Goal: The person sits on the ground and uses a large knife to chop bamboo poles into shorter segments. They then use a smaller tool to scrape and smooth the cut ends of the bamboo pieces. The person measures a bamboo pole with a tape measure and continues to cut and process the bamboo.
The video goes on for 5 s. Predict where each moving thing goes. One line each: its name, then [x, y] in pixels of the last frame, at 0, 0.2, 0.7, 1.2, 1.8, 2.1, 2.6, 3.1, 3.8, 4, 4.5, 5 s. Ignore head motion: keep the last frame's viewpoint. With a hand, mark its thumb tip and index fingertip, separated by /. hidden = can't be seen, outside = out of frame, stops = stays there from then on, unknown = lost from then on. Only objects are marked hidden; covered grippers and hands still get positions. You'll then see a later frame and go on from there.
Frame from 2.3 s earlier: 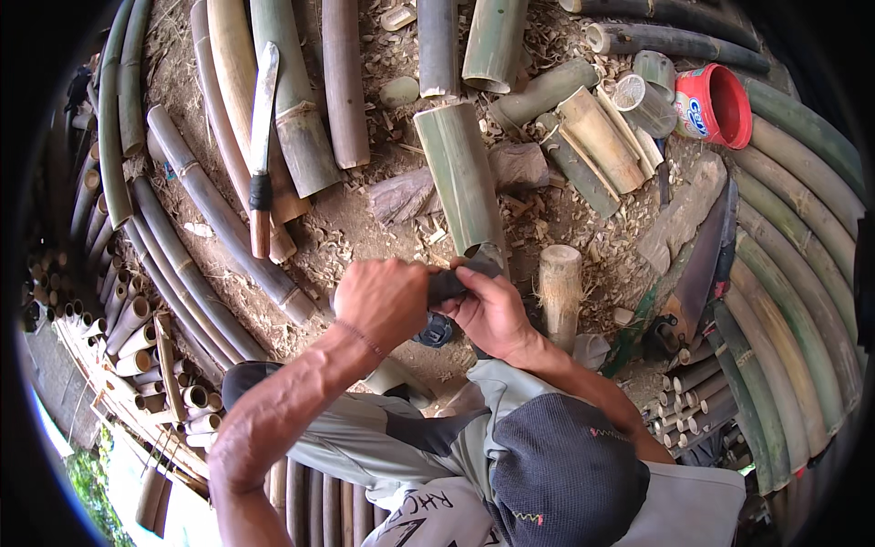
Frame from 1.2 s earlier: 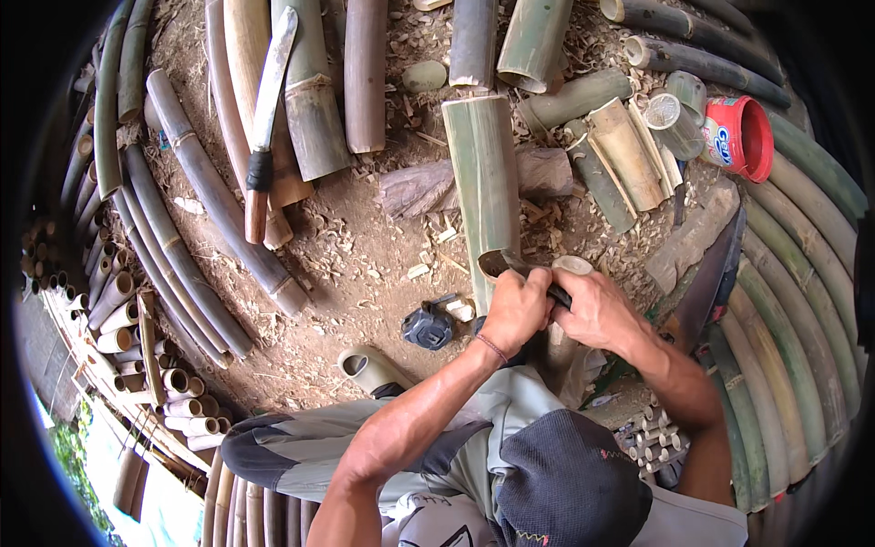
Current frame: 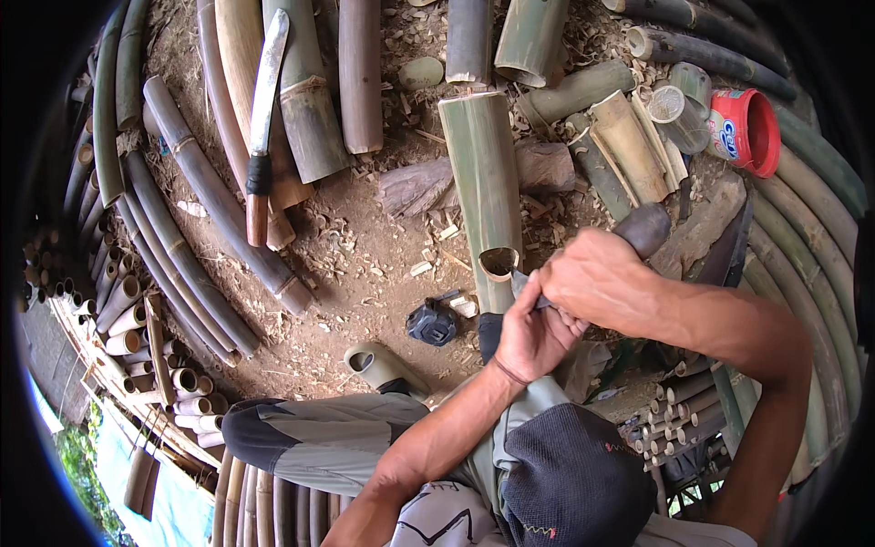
small carving knife with dark wooden handle: [585, 254] [556, 303] [525, 313] [497, 324] [513, 314] [522, 306] [551, 214] [477, 324] [497, 268] [444, 300] [520, 318] [458, 325]
left hand: [536, 273]/[566, 262] [536, 288]/[558, 297] [526, 284]/[542, 298] [499, 299]/[510, 303] [512, 298]/[518, 318] [523, 290]/[525, 310] [486, 263]/[538, 260] [469, 373]/[455, 339] [490, 281]/[472, 291] [400, 298]/[405, 287] [524, 358]/[506, 331] [416, 344]/[422, 325]
right hand: [574, 293]/[575, 289] [552, 320]/[559, 301] [539, 342]/[536, 301] [502, 351]/[505, 315] [511, 340]/[512, 315] [526, 332]/[528, 301] [526, 269]/[527, 252] [474, 313]/[472, 333] [527, 264]/[499, 259] [488, 295]/[460, 296] [512, 290]/[507, 300] [483, 311]/[465, 310]

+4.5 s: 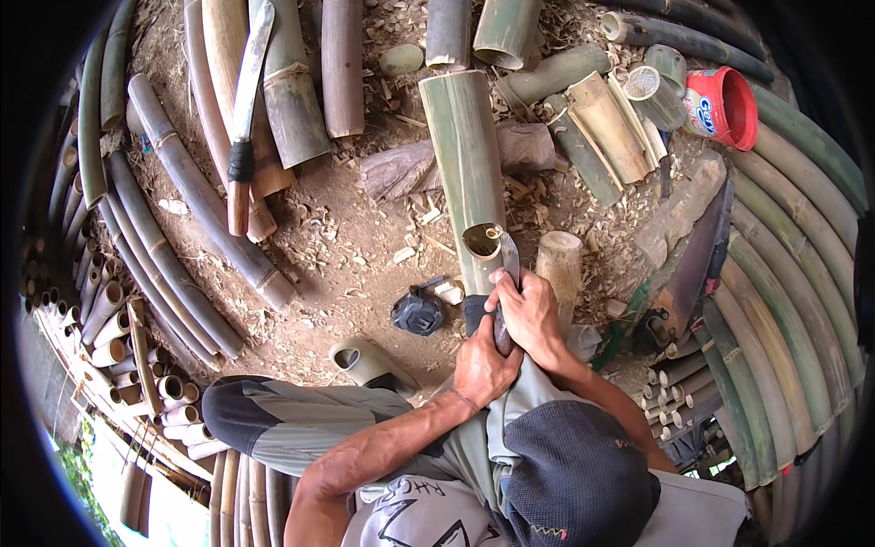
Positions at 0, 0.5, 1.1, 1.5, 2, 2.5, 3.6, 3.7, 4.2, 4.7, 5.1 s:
small carving knife with dark wooden handle: [507, 301] [444, 310] [455, 312] [500, 307] [440, 227] [549, 292] [516, 290] [575, 275] [512, 298] [489, 300] [554, 242]
left hand: [513, 342]/[493, 316] [402, 331]/[407, 311] [426, 347]/[424, 322] [508, 351]/[490, 316] [443, 234]/[435, 238] [544, 382]/[488, 328] [511, 260]/[530, 278] [521, 254]/[551, 249] [502, 273]/[514, 308] [485, 267]/[472, 298] [501, 236]/[529, 255]
right hand: [498, 272]/[493, 284] [470, 293]/[450, 294] [473, 295]/[457, 300] [492, 297]/[492, 304] [508, 233]/[478, 236] [552, 284]/[529, 270] [526, 312]/[521, 275] [558, 293]/[552, 259] [513, 319]/[512, 294] [482, 319]/[485, 286] [537, 264]/[534, 243]

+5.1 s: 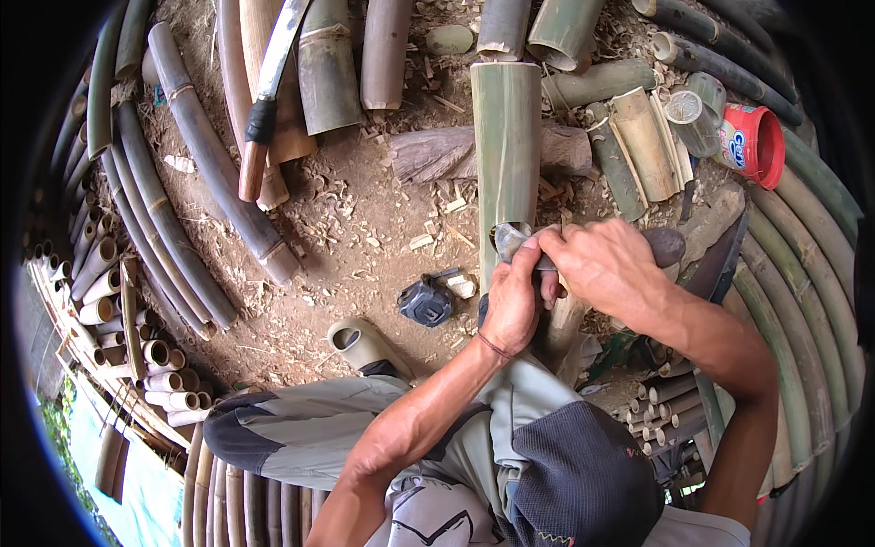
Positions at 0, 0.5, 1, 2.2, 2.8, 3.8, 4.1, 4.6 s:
small carving knife with dark wooden handle: [581, 249] [559, 269] [448, 295] [479, 216] [606, 282] stops
left hand: [530, 236]/[555, 258] [555, 358]/[541, 290] [400, 311]/[412, 288] [470, 210]/[454, 215] [278, 171]/[244, 156] [358, 101]/[313, 68] [400, 65]/[368, 30] [238, 132]/[211, 135]
right hand: [561, 268]/[560, 247] [547, 279]/[559, 280] [487, 282]/[461, 282] [530, 234]/[508, 217] [629, 267]/[621, 236] [605, 304]/[622, 291] [596, 315]/[613, 300] [594, 318]/[609, 301]

